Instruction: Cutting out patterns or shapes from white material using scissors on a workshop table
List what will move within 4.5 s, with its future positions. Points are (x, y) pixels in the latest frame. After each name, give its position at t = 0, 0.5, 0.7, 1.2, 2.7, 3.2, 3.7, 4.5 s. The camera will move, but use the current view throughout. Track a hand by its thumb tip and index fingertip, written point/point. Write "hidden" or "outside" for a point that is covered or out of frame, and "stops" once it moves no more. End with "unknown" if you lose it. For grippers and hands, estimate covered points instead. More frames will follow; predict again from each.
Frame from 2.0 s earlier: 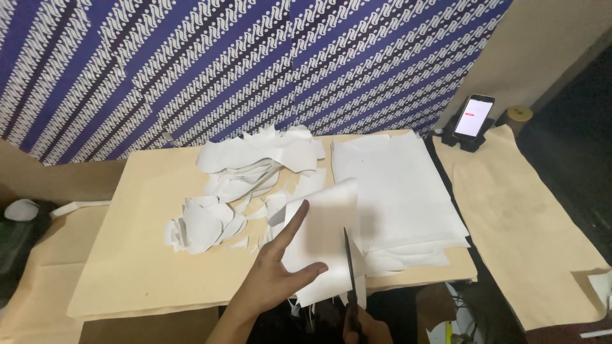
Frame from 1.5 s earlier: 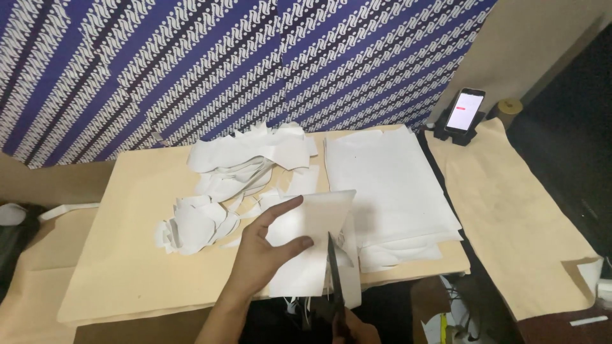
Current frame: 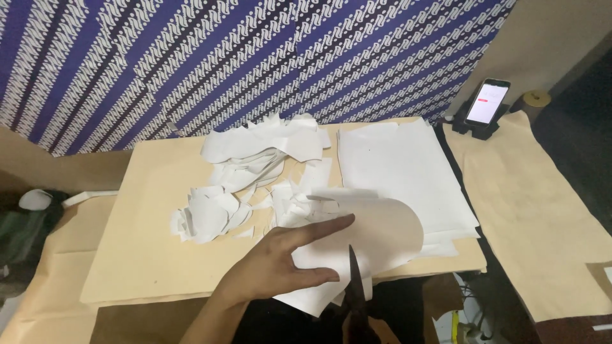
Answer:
black scissors: (354, 296) (356, 297) (357, 297) (356, 296) hidden hidden (367, 282) hidden
left hand: (332, 275)/(345, 219) (330, 266)/(338, 200) (330, 266)/(339, 200) (334, 269)/(342, 203) (325, 256)/(342, 206) (337, 266)/(352, 216) (345, 249)/(344, 202) (350, 247)/(344, 206)

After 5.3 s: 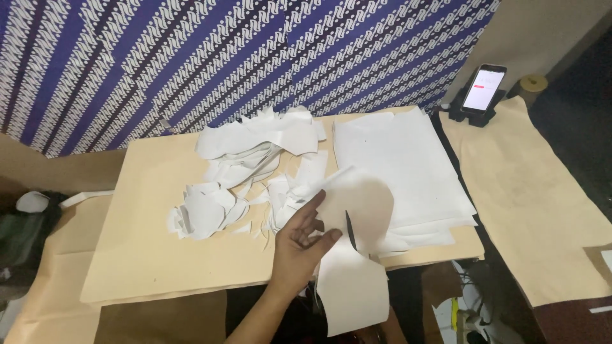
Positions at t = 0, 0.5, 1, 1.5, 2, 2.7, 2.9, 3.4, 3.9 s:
white sheet cut into a long curved pattern: (344, 237) (341, 235) (339, 236) (339, 214) (333, 212) (323, 210) (323, 210) (329, 217) (330, 218)
left hand: (342, 238)/(324, 195) (338, 246)/(329, 201) (331, 252)/(339, 206) (332, 245)/(336, 202) (338, 242)/(331, 213) (339, 249)/(321, 210) (336, 246)/(320, 207) (332, 249)/(322, 205) (329, 250)/(331, 206)

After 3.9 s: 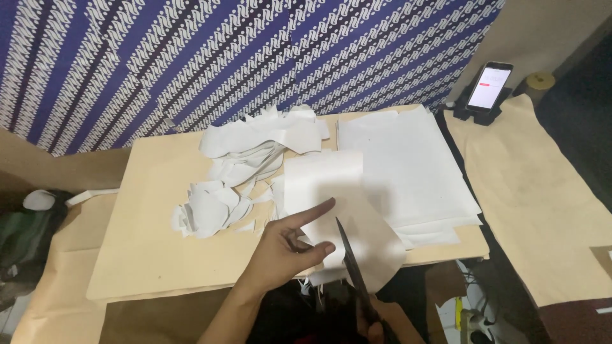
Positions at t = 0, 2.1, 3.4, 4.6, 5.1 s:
black scissors: (357, 279) (363, 278) (361, 267) (362, 251) (362, 242)
white sheet cut into a long curved pattern: (333, 215) (329, 231) (329, 231) (330, 222) (331, 220)
left hand: (332, 248)/(333, 204) (338, 251)/(325, 214) (317, 231)/(325, 193) (321, 221)/(329, 185) (325, 216)/(332, 182)
right hand: (368, 306)/(363, 318) (358, 321)/(352, 321) (360, 276)/(346, 281) (354, 277)/(357, 289) (359, 247)/(354, 253)

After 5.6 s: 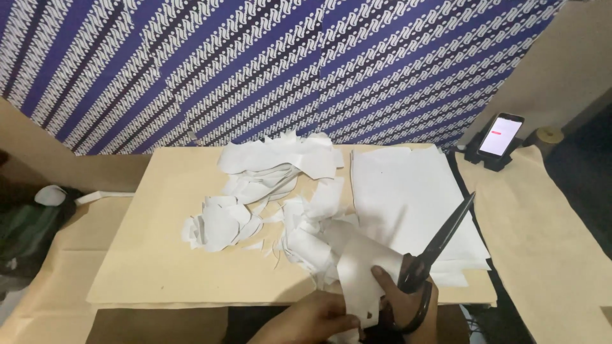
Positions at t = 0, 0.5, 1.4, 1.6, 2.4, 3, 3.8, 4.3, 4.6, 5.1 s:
black scissors: (424, 261) (437, 287) (390, 306) (373, 307) (383, 305) (372, 297) (376, 291) (397, 315) (405, 317) (407, 320)
white sheet cut into a long curved pattern: (363, 272) (303, 163) (282, 154) stops
small rounded white piece: hidden hidden (322, 208) (306, 244) (326, 237) (333, 238) (298, 240) (215, 208) (219, 218) (219, 218)
tapered white scrap strip: hidden (364, 294) (364, 294) (364, 294) (364, 294) (364, 294) (364, 294) (364, 294) (364, 294) (346, 285)
left hand: (359, 311)/(362, 305) (303, 157)/(289, 157) (324, 186)/(318, 188) (334, 225)/(321, 213) (330, 222)/(313, 207) (329, 240)/(321, 230) (297, 245)/(284, 247) (234, 216)/(229, 213) (337, 267)/(335, 259) (354, 251)/(343, 237)
right hand: (376, 267)/(389, 278) (414, 280)/(402, 299) (381, 334)/(377, 330) (369, 325)/(363, 324) (375, 323)/(371, 311) (375, 319)/(351, 292) (370, 297)/(362, 313) (399, 322)/(383, 337) (400, 326)/(389, 329) (397, 327)/(389, 336)

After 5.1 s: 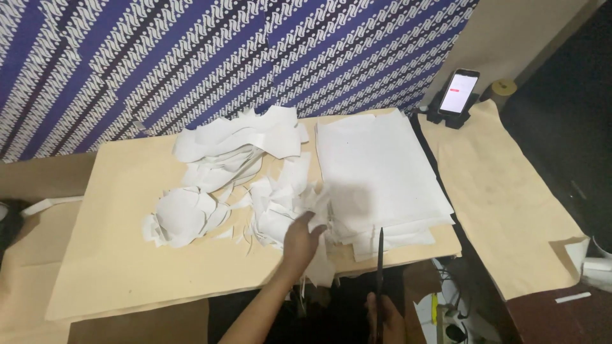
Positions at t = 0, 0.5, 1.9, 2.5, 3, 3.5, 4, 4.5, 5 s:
black scissors: (380, 284) (370, 266) (426, 250) (461, 269) (479, 196) (384, 277) (340, 286) (339, 293) (331, 287)
large rectangular white sheet: (380, 169) (380, 169) (387, 198) (378, 222) (364, 155) (340, 192) stops
left hand: (324, 226)/(313, 214) (290, 212)/(263, 198) (373, 257)/(379, 260) (330, 200)/(322, 202) (281, 175)/(283, 155) (304, 235)/(295, 224) (297, 234)/(310, 229) (318, 247)/(309, 232) (323, 252)/(311, 239)
right hand: (371, 292)/(364, 301) (359, 278)/(363, 286) (400, 259)/(420, 256) (434, 272)/(444, 268) (438, 204)/(460, 206) (386, 301)/(384, 298) (344, 316)/(339, 322) (335, 310)/(332, 322) (326, 296)/(324, 307)

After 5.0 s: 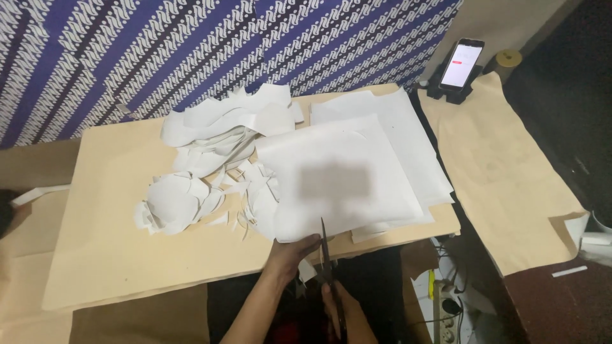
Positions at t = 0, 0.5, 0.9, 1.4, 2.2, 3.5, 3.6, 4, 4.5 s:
large rectangular white sheet: (337, 178) (339, 179) (339, 178) (339, 179) (337, 179) (339, 185) (338, 185) (324, 194) (324, 198)
left hand: (319, 237)/(307, 223) (320, 239)/(308, 225) (320, 239)/(309, 227) (319, 240)/(307, 229) (318, 242)/(308, 230) (299, 240)/(290, 228) (277, 225)/(268, 222) (295, 234)/(293, 210) (290, 236)/(289, 209)
right hand: (323, 279)/(322, 290) (324, 280)/(323, 295) (326, 276)/(320, 291) (328, 292)/(326, 314) (317, 275)/(321, 288) (321, 321)/(325, 322) (321, 306)/(323, 316) (339, 280)/(333, 309) (341, 271)/(338, 263)

